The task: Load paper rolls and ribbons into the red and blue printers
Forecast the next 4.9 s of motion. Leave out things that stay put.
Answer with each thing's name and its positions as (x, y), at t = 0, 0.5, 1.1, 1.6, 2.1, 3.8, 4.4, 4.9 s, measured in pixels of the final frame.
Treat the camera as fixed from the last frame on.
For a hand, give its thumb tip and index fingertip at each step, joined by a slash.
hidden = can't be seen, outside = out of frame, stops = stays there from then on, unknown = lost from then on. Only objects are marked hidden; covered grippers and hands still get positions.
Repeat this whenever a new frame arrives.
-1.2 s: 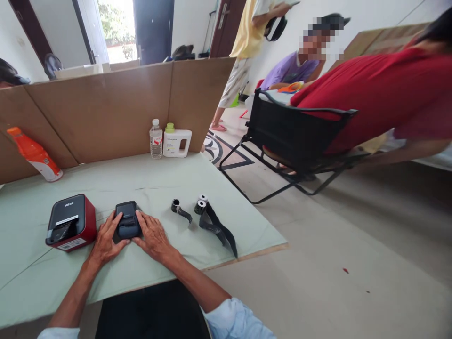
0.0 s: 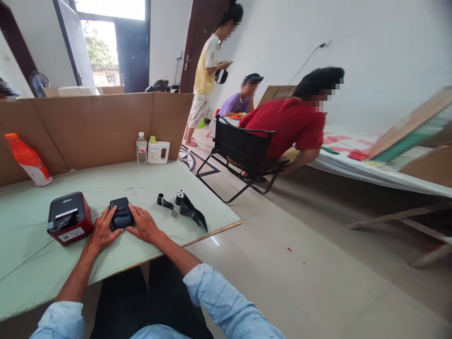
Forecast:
red printer with black lid: (69, 218) (69, 218) (69, 218) (69, 218) (69, 218) (76, 219) (121, 208) (121, 207)
small dark blue printer: (121, 214) (121, 214) (121, 214) (121, 214) (123, 215) (150, 191) stops
left hand: (120, 228)/(115, 206) (120, 230)/(116, 208) (124, 234)/(120, 212) (124, 233)/(118, 211) (123, 231)/(117, 209) (85, 234)/(68, 220) (120, 226)/(106, 204) (117, 224)/(112, 208)
right hand: (126, 228)/(127, 204) (127, 229)/(127, 205) (131, 231)/(132, 207) (129, 232)/(129, 208) (129, 229)/(127, 207) (82, 236)/(84, 209) unknown

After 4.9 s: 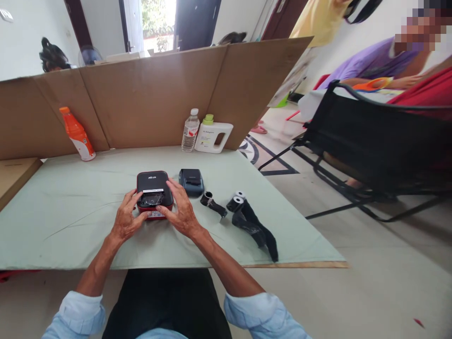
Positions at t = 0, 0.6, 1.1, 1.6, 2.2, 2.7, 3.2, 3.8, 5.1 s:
left hand: (147, 211)/(144, 193) (145, 211)/(143, 197) (145, 210)/(144, 199) (144, 210)/(142, 199) (142, 209)/(141, 200) (142, 209)/(141, 200) (143, 209)/(141, 201) (142, 209)/(141, 199) (139, 191)/(145, 180)
right hand: (158, 205)/(163, 183) (161, 193)/(157, 193) (158, 188)/(157, 191) (161, 197)/(157, 198) (164, 201)/(157, 198) (164, 201)/(157, 193) (163, 199)/(156, 193) (158, 199)/(153, 194) (160, 202)/(153, 201)

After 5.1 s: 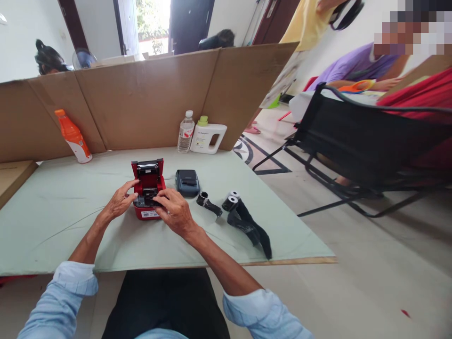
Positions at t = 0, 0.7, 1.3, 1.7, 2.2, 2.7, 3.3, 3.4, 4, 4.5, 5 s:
red printer with black lid: (148, 194) (149, 182) stops
black roll with thin core and loose tail: (149, 193) (149, 180) (147, 177) (149, 182) (153, 191) (153, 193) (155, 196) (156, 197) (172, 209) (241, 191) (242, 188)
left hand: (136, 193)/(142, 182) (145, 189)/(148, 184) (145, 187)/(149, 183) (142, 185)/(149, 180) (145, 190)/(155, 186) (152, 194)/(157, 188) (155, 206)/(153, 187) (157, 207)/(154, 188) (165, 210)/(173, 206) (234, 185)/(244, 187) (240, 181)/(247, 187)
right hand: (157, 204)/(150, 202) (152, 171)/(152, 177) (152, 162)/(155, 169) (159, 180)/(158, 171) (164, 197)/(153, 194) (163, 200)/(155, 196) (163, 209)/(157, 202) (164, 209)/(157, 202) (177, 217)/(170, 209) (279, 218)/(270, 217) (263, 214)/(260, 220)

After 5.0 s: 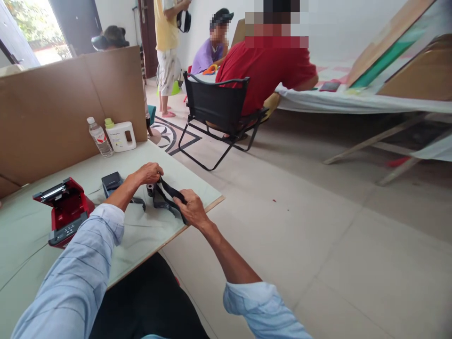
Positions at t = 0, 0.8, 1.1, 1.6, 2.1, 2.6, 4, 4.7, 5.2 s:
red printer with black lid: (69, 215) (69, 215) (69, 215) (69, 215) (69, 215) (69, 215) (76, 230) stops
black roll with thin core and loose tail: (160, 180) (155, 184) (155, 183) (155, 188) stops
black paper roll with white end: (151, 190) (151, 190) (149, 190) (145, 192) (125, 201) (75, 223) (76, 240) hidden hidden
left hand: (155, 176)/(163, 178) (144, 188)/(148, 180) (148, 191)/(149, 184) (145, 194)/(154, 187) (125, 202)/(133, 201) (77, 225)/(83, 217) (60, 237)/(58, 218) (75, 251)/(64, 227) (75, 253)/(63, 233)
right hand: (175, 197)/(176, 202) (176, 205)/(171, 198) (174, 207)/(171, 198) (184, 205)/(183, 195) (137, 226)/(143, 201) (90, 221)/(87, 225) (90, 242)/(74, 241) (87, 242)/(84, 213) (85, 246)/(85, 217)

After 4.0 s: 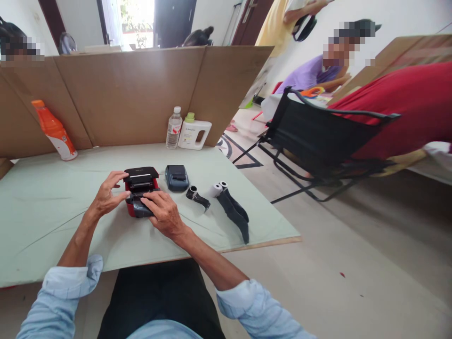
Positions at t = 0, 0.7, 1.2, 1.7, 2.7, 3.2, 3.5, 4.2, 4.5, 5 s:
red printer with black lid: (141, 192) (139, 191) (139, 191) (139, 192) (137, 193) (137, 193) (137, 193) (136, 193) (99, 188) (95, 188)
left hand: (128, 191)/(130, 176) (131, 210)/(129, 186) (132, 211)/(129, 190) (132, 211)/(128, 189) (128, 211)/(128, 189) (128, 210)/(129, 191) (127, 210)/(129, 191) (129, 211)/(124, 190) (95, 205)/(88, 185) (89, 204)/(80, 185)
right hand: (149, 208)/(138, 201) (143, 207)/(150, 181) (141, 209)/(149, 185) (143, 209)/(151, 183) (146, 206)/(140, 193) (149, 207)/(140, 195) (148, 207)/(140, 196) (140, 209)/(148, 186) (106, 202)/(113, 178) (121, 214)/(118, 202)

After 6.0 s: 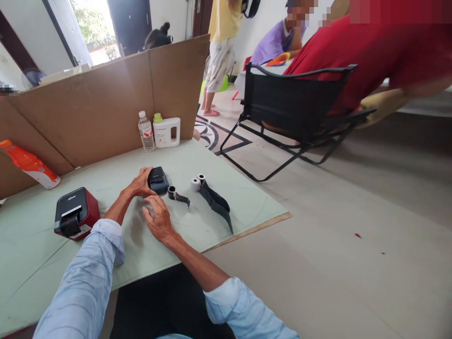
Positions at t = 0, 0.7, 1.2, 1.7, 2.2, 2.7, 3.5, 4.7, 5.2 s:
small dark blue printer: (157, 180) (131, 207) (131, 207) (131, 208) (132, 208) (132, 208) stops
left hand: (156, 197)/(154, 168) (132, 225)/(125, 193) (133, 222)/(123, 205) (134, 224)/(125, 206) (121, 207)/(123, 199) (122, 207)/(123, 196) (122, 208)/(123, 195) (122, 202)/(122, 192) (123, 196)/(124, 194)
right hand: (145, 209)/(141, 203) (139, 213)/(140, 196) (142, 220)/(140, 204) stops

